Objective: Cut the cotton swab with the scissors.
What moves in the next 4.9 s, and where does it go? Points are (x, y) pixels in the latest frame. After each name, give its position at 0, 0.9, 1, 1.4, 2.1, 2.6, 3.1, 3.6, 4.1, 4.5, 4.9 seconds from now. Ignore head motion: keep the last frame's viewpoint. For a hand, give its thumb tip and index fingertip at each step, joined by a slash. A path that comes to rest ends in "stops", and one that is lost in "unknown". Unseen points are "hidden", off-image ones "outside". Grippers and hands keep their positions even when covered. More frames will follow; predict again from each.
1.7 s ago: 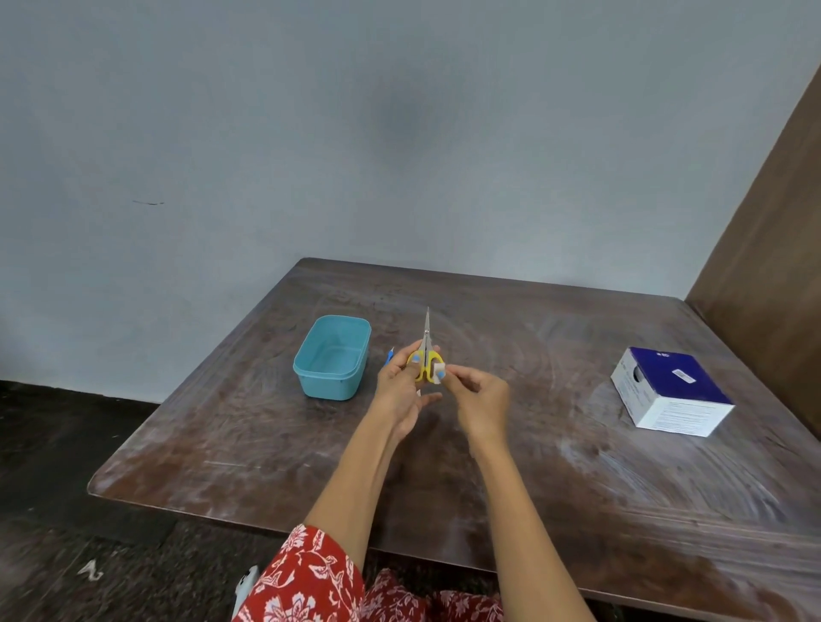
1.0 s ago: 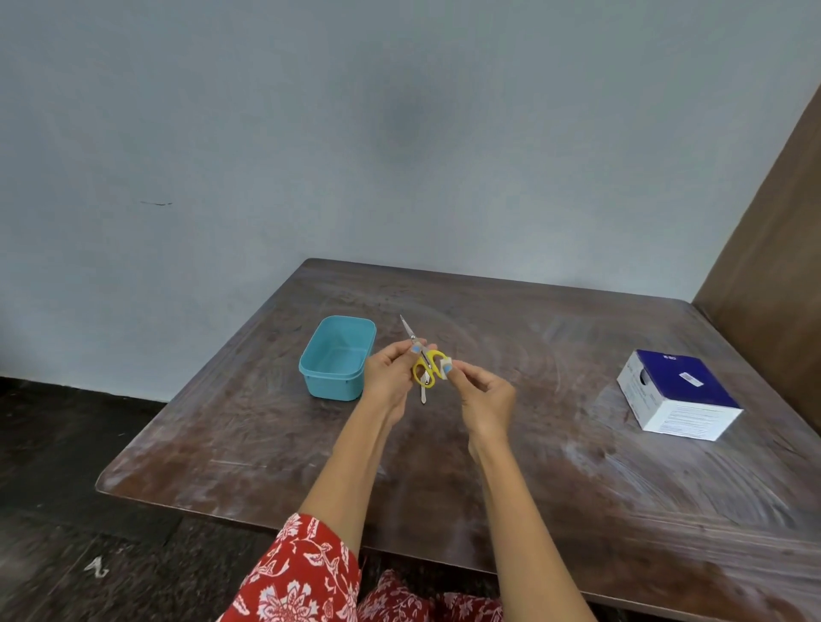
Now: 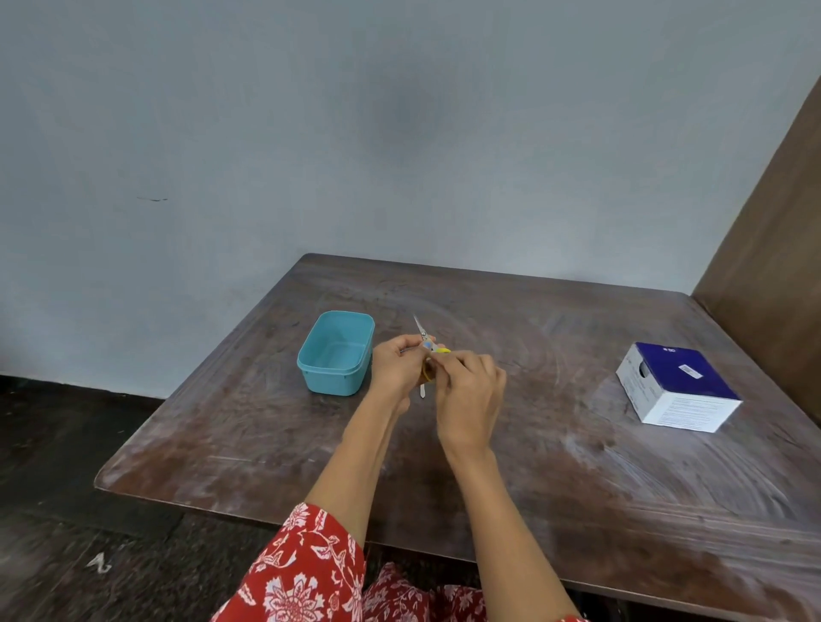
yellow-handled scissors: (430, 345) (425, 344) (423, 343) (418, 339) (419, 337) (419, 341) (416, 342) (413, 348) (415, 346) (418, 351) (422, 349)
small white swab pad: (446, 361) (434, 373) (434, 371) (435, 366) (437, 361) (433, 359) hidden hidden hidden hidden hidden
left hand: (428, 348)/(433, 342) (419, 342)/(425, 338) (415, 341)/(420, 337) (414, 341)/(417, 335) (416, 340)/(419, 334) (416, 344)/(417, 337) (412, 343)/(415, 339) (406, 343)/(410, 341) (409, 341)/(414, 340) (415, 349)/(418, 348) (420, 345)/(422, 346)
right hand: (438, 360)/(433, 358) (436, 370)/(435, 369) (435, 370)/(436, 371) (425, 373)/(433, 369) (425, 364)/(440, 364) (431, 362)/(434, 354) (420, 358)/(420, 353) (416, 393)/(421, 393) (430, 378)/(426, 370) (433, 376)/(427, 375) (434, 382)/(429, 379)

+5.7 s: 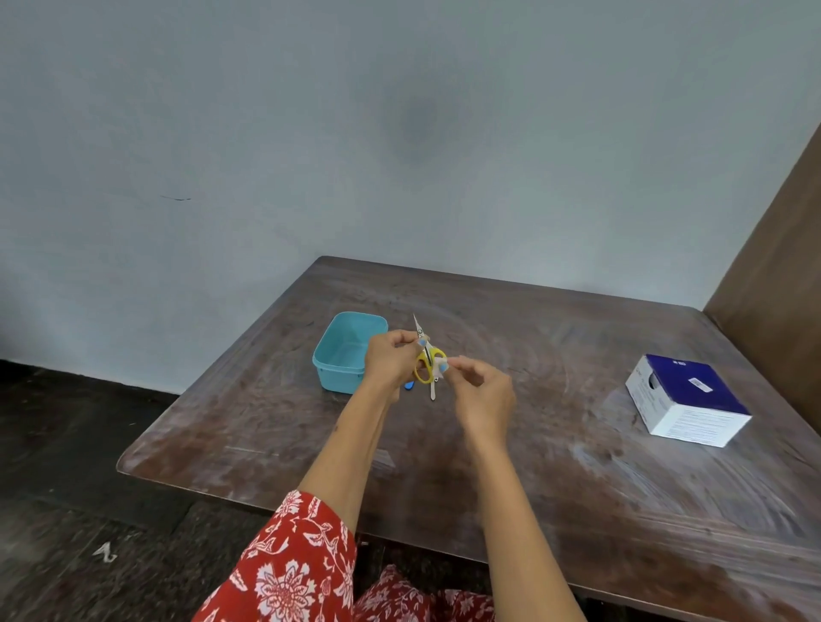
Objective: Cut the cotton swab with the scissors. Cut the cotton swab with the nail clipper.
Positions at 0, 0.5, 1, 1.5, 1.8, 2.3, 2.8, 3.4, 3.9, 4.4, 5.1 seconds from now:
yellow-handled scissors: (425, 350) (381, 327) (344, 336) (337, 356) (337, 357) (350, 357) stops
small white swab pad: (441, 367) (392, 339) hidden hidden hidden hidden (464, 355) (446, 360) (446, 360) (450, 361) (457, 353)
silver nail clipper: hidden hidden (433, 365) (433, 365) (433, 365) hidden hidden (442, 361) (443, 361) (447, 362) (452, 356)
left hand: (423, 342)/(427, 344) (366, 330)/(364, 318) (332, 338)/(335, 327) (323, 340)/(334, 329) (320, 337)/(333, 329) (342, 317)/(354, 308) (438, 362)/(442, 355) (435, 356)/(431, 357) (432, 358)/(436, 357) (438, 357)/(442, 359) (445, 366)/(454, 370)
right hand: (445, 368)/(444, 362) (392, 341)/(391, 337) (352, 334)/(364, 330) (348, 342)/(349, 342) (350, 339)/(349, 340) (376, 320)/(384, 320) (471, 355)/(457, 348) (443, 359)/(443, 355) (449, 359)/(448, 352) (454, 360)/(451, 354) (455, 360)/(455, 349)

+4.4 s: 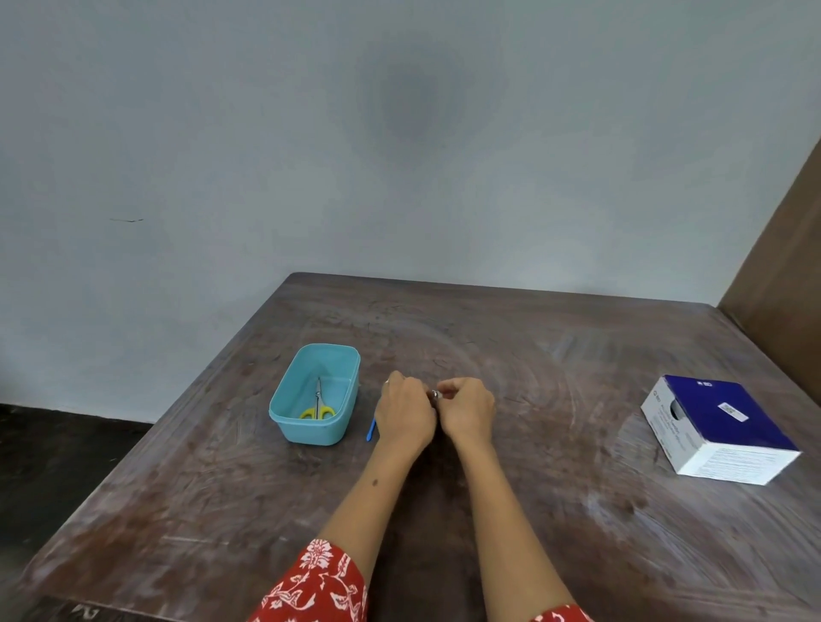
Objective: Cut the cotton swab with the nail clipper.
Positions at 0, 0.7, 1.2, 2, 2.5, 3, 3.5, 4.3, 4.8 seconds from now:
small white swab pad: (436, 395) (444, 386) (444, 367) (421, 407) (416, 413) (410, 417) (411, 430) (415, 415) (417, 424)
silver nail clipper: (432, 398) (438, 391) (442, 382) (412, 401) (411, 404) (408, 407) (411, 408) stops
left hand: (421, 394)/(427, 394) (429, 405)/(441, 408) (439, 371)/(442, 367) (415, 392)/(414, 389) (412, 397)/(413, 388) (407, 397)/(407, 391) (405, 392)/(408, 391) stops
right hand: (441, 395)/(437, 387) (441, 395)/(441, 381) (442, 375)/(445, 361) (421, 403)/(427, 401) (412, 416)/(432, 408) (406, 411)/(409, 405) (411, 426)/(415, 420) (411, 411)/(416, 405) (415, 420)/(420, 415)

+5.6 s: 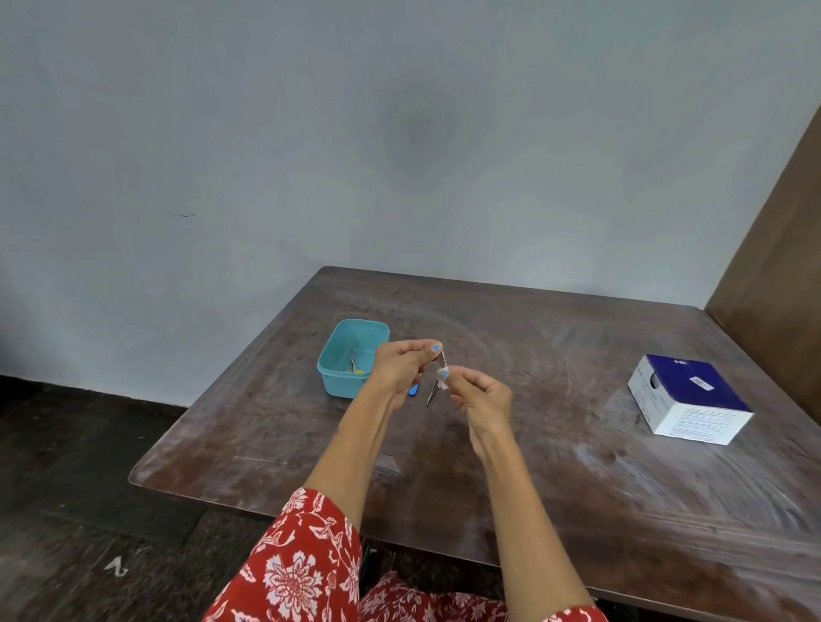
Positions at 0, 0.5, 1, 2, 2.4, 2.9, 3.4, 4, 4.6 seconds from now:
small white swab pad: (443, 378) (456, 363) (459, 374) (462, 369) (470, 368) (468, 348) (473, 348) (480, 352) (474, 356)
silver nail clipper: (443, 360) (454, 357) (458, 354) (460, 346) (455, 348) (460, 354) (463, 361) stops
left hand: (439, 349)/(439, 349) (451, 346)/(454, 345) (454, 342)/(456, 341) (463, 343)/(464, 347) (458, 345)/(455, 346) (463, 353)/(460, 352) (470, 360)/(467, 366) (464, 364)/(462, 370) (459, 363)/(458, 371)
right hand: (440, 373)/(445, 370) (453, 357)/(458, 355) (456, 369)/(460, 366) (458, 365)/(464, 362) (467, 367)/(473, 363) (466, 353)/(472, 343) (472, 353)/(477, 343) (479, 355)/(480, 347) (476, 358)/(471, 351)

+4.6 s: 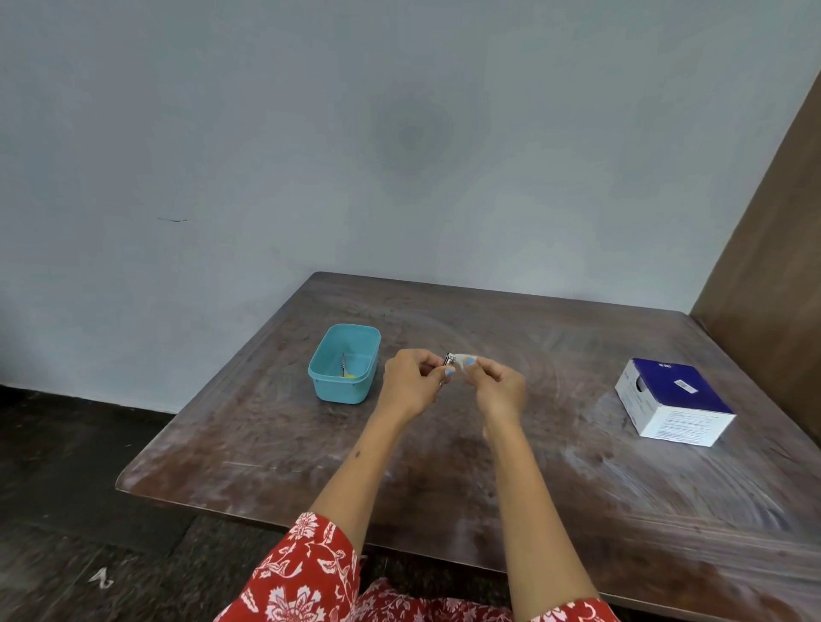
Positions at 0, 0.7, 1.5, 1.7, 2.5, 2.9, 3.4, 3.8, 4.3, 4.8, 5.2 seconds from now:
small white swab pad: (463, 360) (456, 363) (450, 372) (452, 372) (454, 366) (461, 369) (471, 361) (458, 365) (451, 369) (453, 365) (446, 371)
silver nail clipper: (448, 365) (447, 374) (444, 379) (445, 379) (445, 377) (449, 379) (456, 375) (449, 376) (447, 378) (449, 379) (444, 386)
left hand: (449, 367)/(448, 374) (449, 372)/(448, 373) (445, 380)/(447, 378) (446, 383)/(448, 377) (447, 378)/(448, 372) (451, 382)/(454, 374) (454, 380)/(455, 375) (451, 376)/(449, 375) (447, 382)/(450, 370) (453, 387)/(451, 362) (450, 365)/(448, 378)
right hand: (466, 362)/(461, 355) (465, 364)/(454, 357) (450, 369)/(450, 362) (449, 371)/(448, 365) (450, 367)/(450, 358) (448, 371)/(454, 362) (466, 358)/(464, 365) (466, 363)/(453, 363) (448, 372)/(449, 367) (448, 370)/(446, 368) (441, 384)/(438, 381)

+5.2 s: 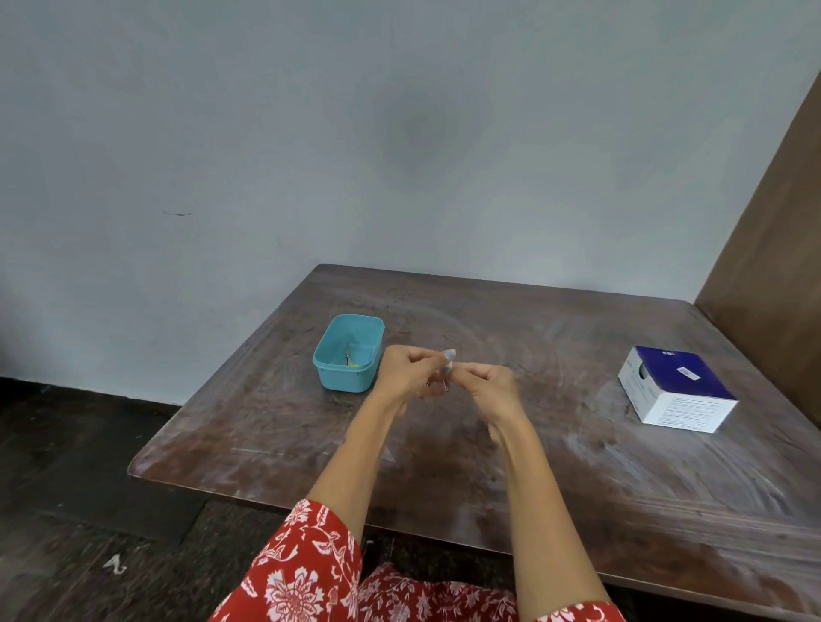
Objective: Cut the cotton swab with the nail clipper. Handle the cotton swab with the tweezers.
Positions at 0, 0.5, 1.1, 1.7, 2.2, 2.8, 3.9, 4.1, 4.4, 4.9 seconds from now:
small white swab pad: (449, 359) (443, 360) (444, 359) (450, 357) (462, 356) (437, 355) hidden hidden hidden (449, 336)
silver nail clipper: (446, 373) (439, 362) (440, 360) (446, 359) (459, 352) (436, 346) hidden hidden (334, 362) (334, 362)
left hand: (452, 353)/(450, 366) (448, 344)/(447, 355) (447, 342)/(446, 352) (453, 342)/(453, 351) (464, 339)/(464, 345) (441, 329)/(441, 337) (316, 329)/(333, 318) (315, 331)/(332, 320) (323, 324)/(334, 309) (415, 344)/(417, 333)
right hand: (443, 372)/(441, 369) (442, 369)/(438, 365) (440, 365)/(439, 362) (445, 361)/(444, 358) (456, 358)/(454, 356) (433, 355)/(431, 354) (349, 345)/(347, 346) (349, 343)/(347, 344) (351, 318)/(345, 321) (453, 334)/(460, 324)

